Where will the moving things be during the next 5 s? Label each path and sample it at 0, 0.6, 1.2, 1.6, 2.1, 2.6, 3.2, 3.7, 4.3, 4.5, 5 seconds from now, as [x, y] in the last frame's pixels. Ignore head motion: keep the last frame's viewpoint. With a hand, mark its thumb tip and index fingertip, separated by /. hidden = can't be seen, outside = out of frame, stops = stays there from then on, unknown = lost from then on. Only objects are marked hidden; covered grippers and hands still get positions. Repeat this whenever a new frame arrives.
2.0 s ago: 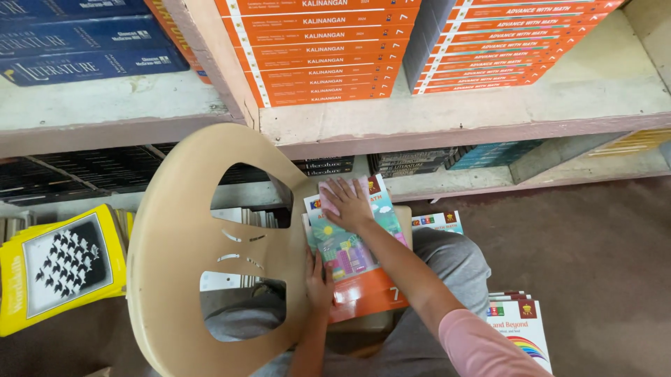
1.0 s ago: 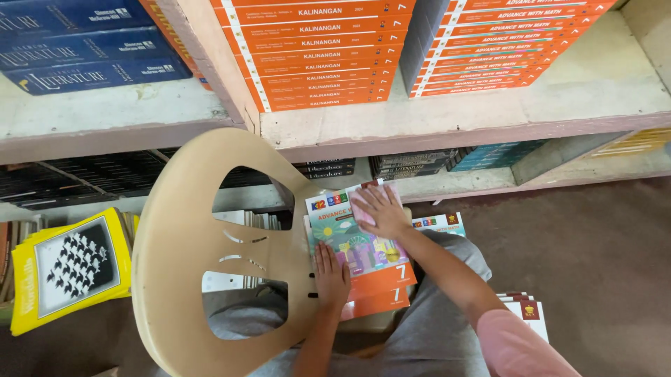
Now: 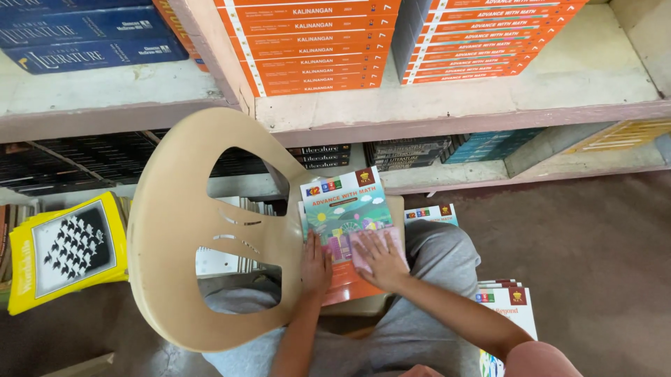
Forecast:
pink cleaning cloth: [375, 249] [324, 204] [343, 228] [359, 237] [357, 180] [378, 217] [359, 220] [327, 195] [346, 256] [347, 240] [344, 192]
right hand: [355, 269]/[352, 242] [310, 220]/[302, 200] [328, 245]/[321, 222] [342, 255]/[338, 234] [337, 190]/[337, 169] [358, 229]/[356, 206] [339, 233]/[335, 208] [309, 208]/[305, 185] [331, 278]/[326, 255] [332, 258]/[325, 235] [325, 204]/[323, 182]

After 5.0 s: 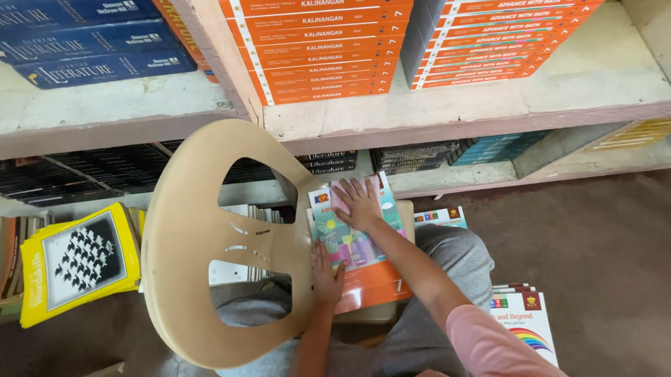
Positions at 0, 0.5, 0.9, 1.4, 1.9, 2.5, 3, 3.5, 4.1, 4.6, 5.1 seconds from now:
pink cleaning cloth: [353, 197] [384, 247] [382, 202] [380, 194] [383, 255] [359, 261] [360, 243] [400, 233] [385, 238] [379, 224] [368, 192]
Advance with Math textbook: [359, 228] [360, 226] [359, 225] [359, 226] [361, 233] [373, 240] [354, 241] [350, 241] [355, 232] [354, 230] [355, 237]
left hand: [348, 261]/[324, 242] [354, 263]/[324, 241] [354, 261]/[325, 239] [350, 261]/[317, 241] [342, 263]/[318, 243] [330, 253]/[331, 249] [333, 251]/[347, 245] [322, 263]/[306, 251] [340, 252]/[317, 236] [348, 258]/[325, 243] [348, 258]/[326, 242]
right hand: [334, 209]/[333, 187] [366, 267]/[360, 243] [362, 215]/[360, 192] [364, 207]/[367, 183] [358, 267]/[363, 242] [339, 270]/[347, 239] [350, 264]/[352, 224] [383, 251]/[383, 220] [379, 254]/[382, 222] [362, 246]/[359, 219] [351, 207]/[353, 181]

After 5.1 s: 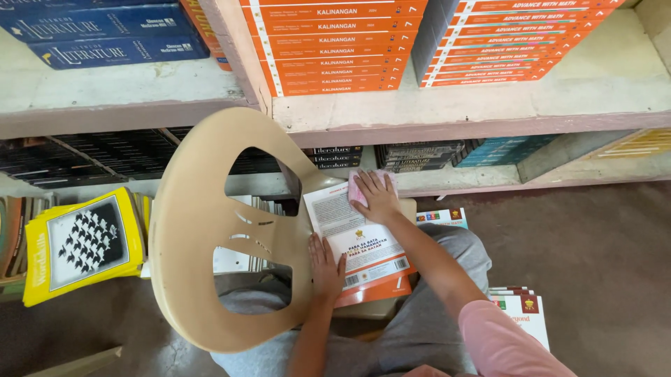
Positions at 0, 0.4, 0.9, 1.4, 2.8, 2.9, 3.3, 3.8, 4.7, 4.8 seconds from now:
pink cleaning cloth: [369, 188] [390, 237] [368, 222] [353, 192] [341, 228] [344, 240] [348, 233] [345, 215] [350, 195] [349, 196]
left hand: [346, 253]/[325, 237] [336, 251]/[322, 236] [339, 247]/[328, 231] [338, 248]/[326, 233] [336, 254]/[320, 236] [332, 252]/[320, 234] [334, 251]/[324, 235] [342, 253]/[323, 237] stops
right hand: [351, 203]/[354, 177] [373, 253]/[373, 227] [352, 243]/[349, 216] [337, 209]/[335, 184] [327, 248]/[322, 223] [331, 263]/[326, 239] [336, 256]/[330, 230] [332, 238]/[329, 211] [335, 212]/[335, 183] [334, 211]/[334, 184]

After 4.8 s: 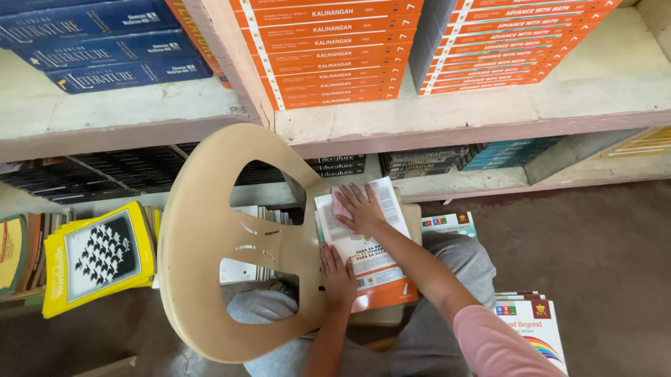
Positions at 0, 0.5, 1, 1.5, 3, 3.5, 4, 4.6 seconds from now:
pink cleaning cloth: [352, 203] [381, 254] [378, 206] [375, 201] [373, 193] [377, 191] [386, 260] [383, 193]
right hand: [337, 218]/[337, 192] [365, 274]/[361, 246] [360, 224]/[360, 198] [357, 214]/[357, 190] [363, 204]/[369, 178] [369, 203]/[380, 180] [364, 277]/[367, 248] [359, 201]/[368, 177]

